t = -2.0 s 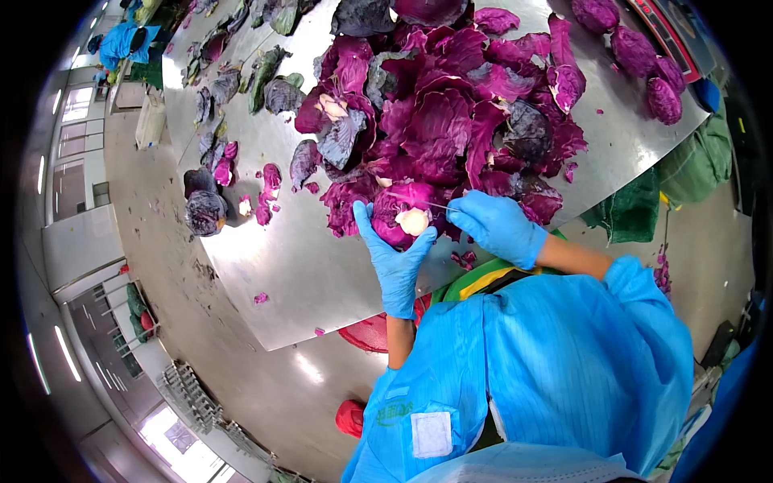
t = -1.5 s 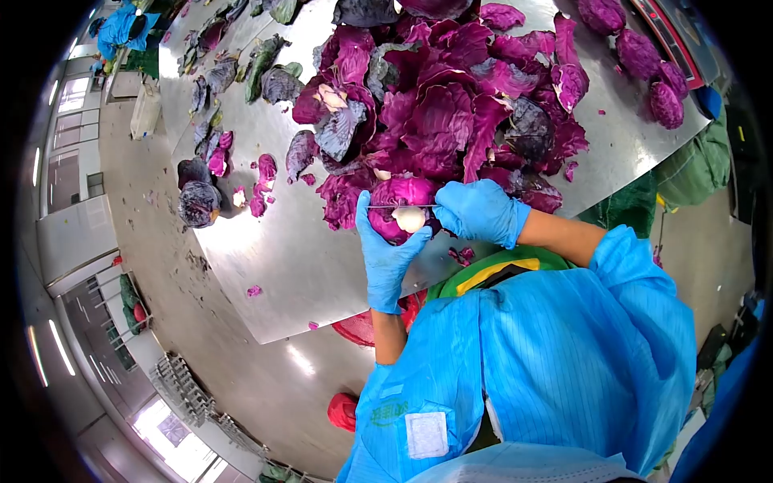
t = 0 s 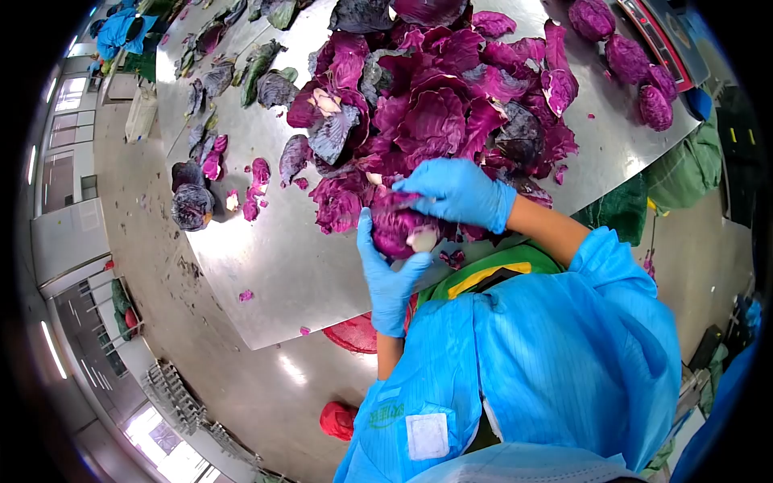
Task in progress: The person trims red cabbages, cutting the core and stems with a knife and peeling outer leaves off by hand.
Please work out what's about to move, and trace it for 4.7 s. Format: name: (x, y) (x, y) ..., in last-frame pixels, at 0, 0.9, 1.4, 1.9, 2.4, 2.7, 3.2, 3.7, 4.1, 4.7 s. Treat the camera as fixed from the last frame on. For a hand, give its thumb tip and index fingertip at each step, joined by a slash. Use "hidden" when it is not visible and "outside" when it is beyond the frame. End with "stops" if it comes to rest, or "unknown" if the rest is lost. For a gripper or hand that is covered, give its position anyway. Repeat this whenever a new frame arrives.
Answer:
trimmed red cabbage: (403, 222) (404, 223) (412, 245) (399, 235) (407, 227) (411, 225) (407, 242) (416, 238) (427, 239) (417, 238)
knife: (399, 200) (393, 219) (394, 209) (395, 200) (402, 215) (405, 224) (401, 220) (415, 211) (380, 212) (392, 206)
left hand: (432, 247)/(362, 211) (421, 235)/(375, 197) (427, 268)/(372, 231) (425, 249)/(363, 222) (435, 245)/(374, 219) (442, 240)/(380, 217) (434, 260)/(375, 230) (443, 259)/(373, 225) (441, 264)/(386, 216) (433, 262)/(382, 222)
right hand: (414, 205)/(399, 191) (414, 220)/(387, 184) (429, 133)/(422, 117) (419, 236)/(422, 204) (432, 229)/(425, 198) (441, 218)/(439, 196) (425, 244)/(413, 203) (444, 215)/(430, 198) (415, 232)/(401, 218) (458, 187)/(455, 176)

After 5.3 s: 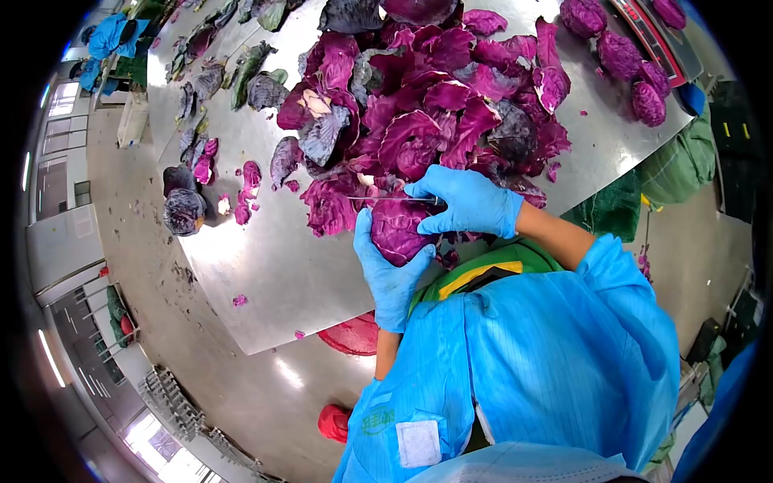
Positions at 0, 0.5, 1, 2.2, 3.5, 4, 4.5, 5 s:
trimmed red cabbage: (402, 228) (406, 235) (407, 229) (400, 238) (385, 226) (392, 226) (390, 225) (393, 231)
knife: (399, 199) (423, 180) (394, 230) hidden (384, 225) (398, 180) (397, 216) (441, 117)
left hand: (431, 248)/(364, 215) (432, 255)/(364, 225) (433, 249)/(371, 215) (419, 261)/(370, 207) (370, 237)/(374, 219) (374, 235)/(374, 218) (361, 246)/(379, 215) (353, 251)/(373, 216)
right hand: (421, 229)/(410, 189) (456, 180)/(454, 168) (427, 221)/(416, 194) (419, 200)/(414, 193) (408, 228)/(393, 181) (425, 177)/(417, 166) (411, 240)/(401, 175) (462, 150)/(459, 101)

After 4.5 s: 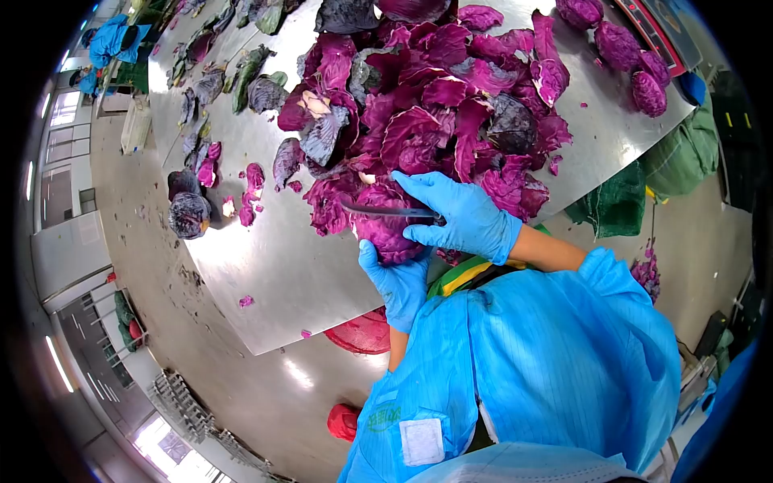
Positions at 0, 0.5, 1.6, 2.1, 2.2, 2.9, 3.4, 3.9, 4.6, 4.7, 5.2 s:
trimmed red cabbage: (390, 222) (394, 228) (398, 229) (416, 249) (418, 257) (432, 277) (440, 286) (428, 275) (405, 256) (397, 252) (403, 243)
knife: (396, 213) (436, 113) hidden (384, 212) (369, 216) (392, 233) (395, 197) (398, 160) (401, 173) (398, 179) (385, 210)
left hand: (362, 243)/(381, 213) (354, 248)/(374, 214) (400, 238)/(370, 198) (392, 257)/(387, 211) (386, 262)/(393, 214) (392, 271)/(418, 229) (415, 284)/(433, 238) (411, 289)/(408, 226) (430, 268)/(366, 238) (427, 264)/(360, 243) (438, 250)/(380, 228)
right hand: (411, 237)/(399, 172) (458, 145)/(453, 97) (376, 142)/(392, 124) (405, 248)/(386, 214) (400, 247)/(398, 221) (436, 264)/(420, 236) (452, 265)/(422, 252) (439, 180)/(413, 163) (422, 203)/(408, 176) (413, 234)/(403, 189) (415, 253)/(396, 207)

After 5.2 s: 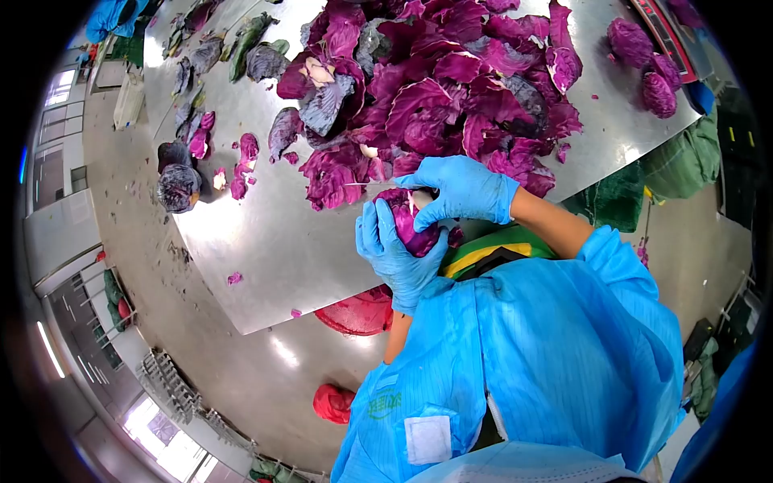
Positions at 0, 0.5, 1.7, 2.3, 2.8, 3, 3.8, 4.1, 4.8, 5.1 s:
trimmed red cabbage: (406, 221) (409, 222) (398, 213) (481, 130) outside outside outside outside hidden hidden
dark-leaved red cabbage: (178, 188) (178, 188) (178, 188) (178, 188) (178, 188) (178, 188) (178, 188) (178, 188) (187, 205) (244, 201)
knife: (389, 185) hidden (548, 84) (617, 74) (644, 85) (613, 105) (501, 43) (505, 34) (398, 92) (356, 121)
pile of cabbage leaves: (432, 87) (432, 87) (432, 87) (432, 87) (432, 87) (432, 87) (420, 80) (425, 75) (341, 45) (403, 44)
left hand: (441, 230)/(383, 203) (438, 230)/(385, 205) (385, 208)/(438, 188) (440, 124)/(485, 106) outside outside (291, 105)/(279, 98) (161, 188)/(167, 197) (170, 179)/(172, 175) (231, 212)/(211, 207)
right hand: (419, 231)/(400, 183) (416, 182)/(410, 165) (542, 84)/(503, 96) (619, 74)/(591, 63) (644, 79)/(626, 70) (616, 111)/(600, 103) (501, 55)/(487, 56) (509, 51)/(492, 43) (370, 48)/(361, 49) (355, 136)/(346, 143)

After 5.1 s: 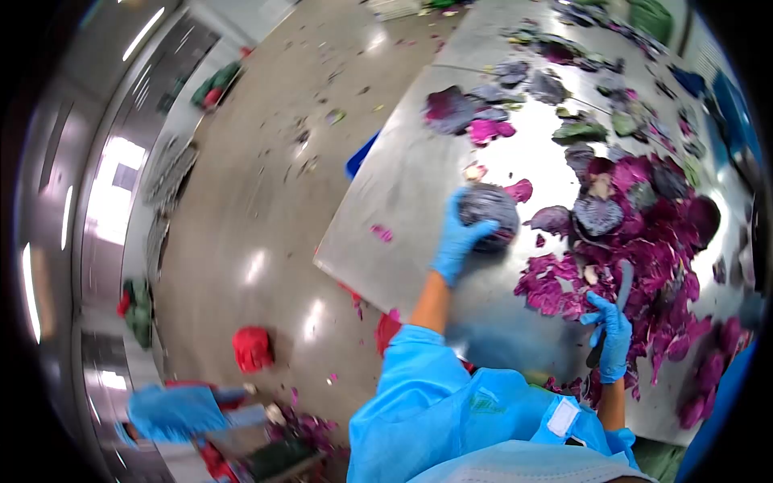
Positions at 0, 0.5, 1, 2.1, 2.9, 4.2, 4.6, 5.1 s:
dark-leaved red cabbage: (487, 217) (588, 320) (619, 300) (569, 350) (582, 354) (571, 347) (553, 345) (562, 349)
knife: (620, 296) (623, 324) (642, 293) (612, 380) (597, 344) (608, 322) (603, 339) (605, 329)
left hand: (495, 223)/(469, 189) (581, 357)/(572, 303) (616, 350)/(608, 308) (590, 379)/(585, 320) (596, 381)/(606, 323) (593, 359)/(588, 319) (565, 362)/(562, 320) (567, 377)/(575, 322)
right hand: (614, 303)/(598, 293) (611, 337)/(607, 342) (627, 309)/(628, 299) (602, 399)/(599, 392) (595, 366)/(597, 364) (605, 341)/(607, 334) (596, 360)/(592, 356) (644, 352)/(656, 331)

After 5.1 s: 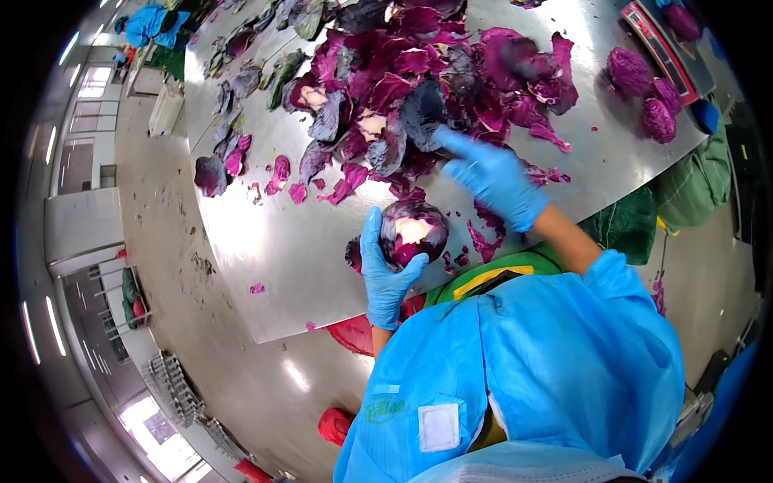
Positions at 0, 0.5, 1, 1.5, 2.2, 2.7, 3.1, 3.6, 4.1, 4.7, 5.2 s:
dark-leaved red cabbage: (412, 233) (393, 211) (391, 203) (406, 213) (375, 236) (402, 210) (409, 211) (408, 211) (394, 243) (402, 215) (423, 209)
knife: (403, 187) (393, 179) (383, 172) (410, 136) (437, 136) (384, 176) (392, 184) (383, 198) (394, 184) (407, 169) (426, 181)
left hand: (423, 255)/(368, 216) (420, 227)/(349, 197) (423, 215)/(352, 190) (434, 219)/(360, 196) (385, 247)/(339, 221) (430, 231)/(364, 183) (432, 232)/(373, 181) (437, 231)/(377, 178) (416, 270)/(359, 223) (418, 249)/(368, 212) (454, 230)/(385, 190)
right hand: (453, 160)/(450, 128) (421, 200)/(407, 172) (404, 187)/(399, 170) (418, 153)/(411, 166) (434, 168)/(441, 176) (407, 209)/(406, 167) (416, 207)/(414, 185) (413, 199)/(420, 189) (460, 135)/(464, 130) (409, 211)/(417, 182) (452, 202)/(442, 173)

